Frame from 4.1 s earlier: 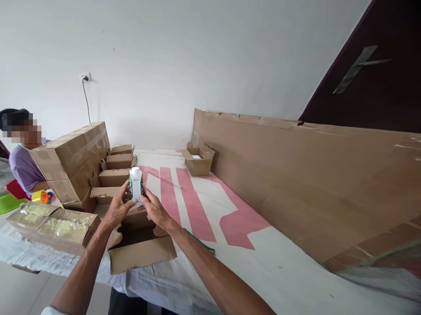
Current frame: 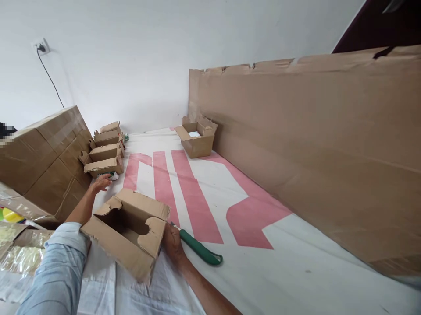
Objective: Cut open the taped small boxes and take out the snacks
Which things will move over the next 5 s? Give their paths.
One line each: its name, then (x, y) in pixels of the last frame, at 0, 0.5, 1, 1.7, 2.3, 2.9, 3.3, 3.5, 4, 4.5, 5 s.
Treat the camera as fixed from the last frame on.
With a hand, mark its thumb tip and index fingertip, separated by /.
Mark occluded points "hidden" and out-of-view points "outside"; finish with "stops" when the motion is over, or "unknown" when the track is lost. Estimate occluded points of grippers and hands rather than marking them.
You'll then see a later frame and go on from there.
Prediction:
small open cardboard box with notched flaps: (128, 232) (124, 248) (110, 204) (102, 175) (103, 170) (100, 179) stops
small cardboard box with yellowish tape: (32, 251) (32, 251) (32, 251) (32, 251) (32, 251) (32, 251) (32, 251) (33, 282) (28, 293) (100, 296) (80, 313)
green utility knife: (199, 248) (199, 248) (199, 248) (199, 248) (199, 248) (199, 248) (199, 248) (199, 248) (191, 242) stops
left hand: (118, 177)/(114, 176) (103, 252)/(120, 226) (99, 224)/(105, 223) (101, 185)/(101, 184) (102, 180)/(101, 177) (86, 202)/(87, 187) (49, 281)/(71, 231) (45, 277)/(74, 228) (70, 271)/(84, 232) (126, 253)/(121, 225) (90, 259)/(95, 247)
right hand: (163, 219)/(150, 230) (159, 220)/(156, 234) (158, 220)/(152, 229) (154, 220)/(152, 232) (155, 221)/(155, 234) (151, 225)/(152, 236) (149, 230)/(155, 241) (148, 236)/(154, 247) (189, 248)/(191, 242) (192, 251)/(197, 250) (187, 248)/(192, 245)

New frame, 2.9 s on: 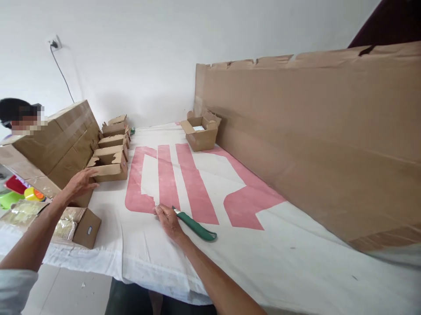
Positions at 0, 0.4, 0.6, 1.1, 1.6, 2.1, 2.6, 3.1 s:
small cardboard box with yellowish tape: (76, 227) (76, 227) (74, 229) (79, 230) (137, 229) (133, 229) (140, 229) (136, 232)
green utility knife: (195, 226) (195, 226) (195, 226) (190, 223) (192, 224) (191, 220) (177, 220) (146, 222)
left hand: (97, 185)/(98, 173) (69, 246)/(85, 209) (65, 243)/(87, 207) (85, 240)/(97, 210) (134, 224)/(129, 202) (103, 227)/(107, 221) (111, 236)/(113, 226) (113, 242)/(115, 227)
right hand: (155, 206)/(156, 216) (153, 210)/(158, 220) (152, 215)/(157, 224) (188, 226)/(190, 223) (190, 229)/(195, 229) (186, 224)/(190, 224) (173, 224)/(173, 226) (145, 224)/(146, 226)

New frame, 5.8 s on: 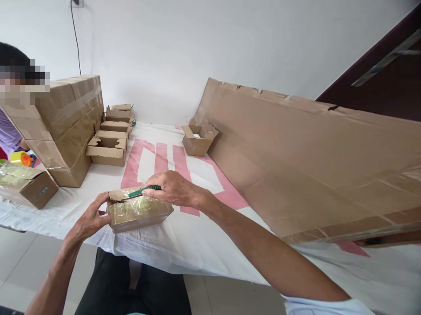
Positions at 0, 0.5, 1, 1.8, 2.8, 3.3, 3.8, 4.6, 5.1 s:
green utility knife: (141, 192) (143, 194) (188, 189) (200, 217) stops
left hand: (114, 215)/(120, 195) (112, 216)/(120, 197) (117, 211)/(117, 186) (117, 207)/(112, 183) (113, 210)/(111, 194) (120, 226)/(111, 189) stops
right hand: (145, 191)/(150, 199) (148, 193)/(159, 197) (190, 192)/(188, 194) (153, 210)/(160, 191) (170, 200)/(163, 194) (149, 215)/(150, 217) (150, 211)/(154, 216) (141, 204)/(144, 211) (142, 208)/(141, 209)

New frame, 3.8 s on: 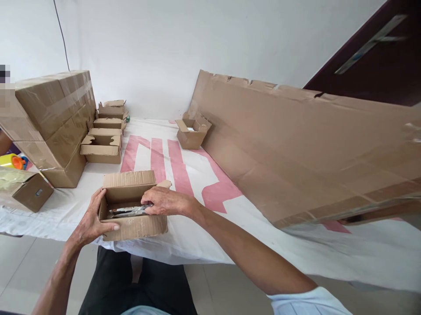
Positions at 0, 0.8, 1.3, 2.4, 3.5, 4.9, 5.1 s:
white Super Meal snack pouch: (130, 211) (130, 208) (128, 209) (133, 185) (129, 174) (119, 161) (119, 157)
left hand: (118, 225)/(107, 188) (119, 224)/(107, 188) (119, 224)/(107, 188) (112, 202)/(104, 181) (110, 178)/(109, 171) (114, 174)/(109, 170) (113, 171)/(108, 166)
right hand: (148, 207)/(152, 212) (138, 200)/(142, 208) (140, 205)/(139, 206) (144, 170)/(151, 180) (146, 166)/(133, 168) (132, 166)/(134, 167) (132, 162)/(134, 163)

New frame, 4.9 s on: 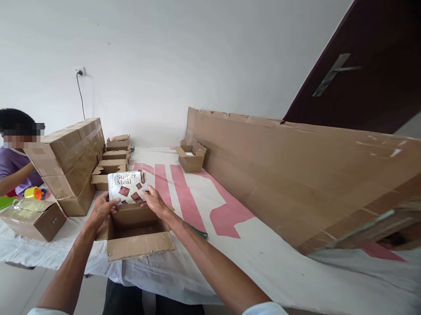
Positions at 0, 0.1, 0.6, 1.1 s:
white Super Meal snack pouch: (127, 187) (127, 184) (127, 177) (100, 163)
left hand: (123, 199)/(119, 196) (122, 196)/(118, 193) (122, 192)/(116, 186) (101, 177)/(93, 169)
right hand: (138, 191)/(141, 192) (138, 188)/(141, 189) (142, 183)/(140, 178) (152, 184)/(150, 176)

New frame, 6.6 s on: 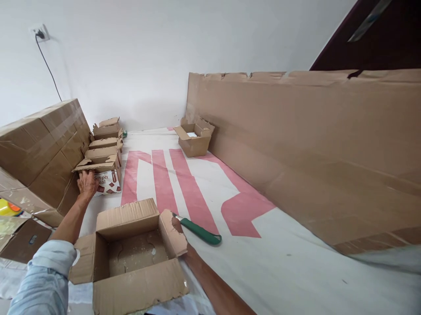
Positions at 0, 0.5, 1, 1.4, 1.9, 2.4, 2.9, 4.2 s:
small cardboard box with yellowish tape: (134, 255) (134, 255) (119, 216) (95, 196) (94, 196) (94, 198) stops
left hand: (98, 179)/(95, 173) (107, 201)/(107, 201) (107, 236)/(111, 236) (83, 207)/(88, 205) (92, 207)/(95, 199) (93, 211)/(91, 197) (79, 279)/(76, 264) outside

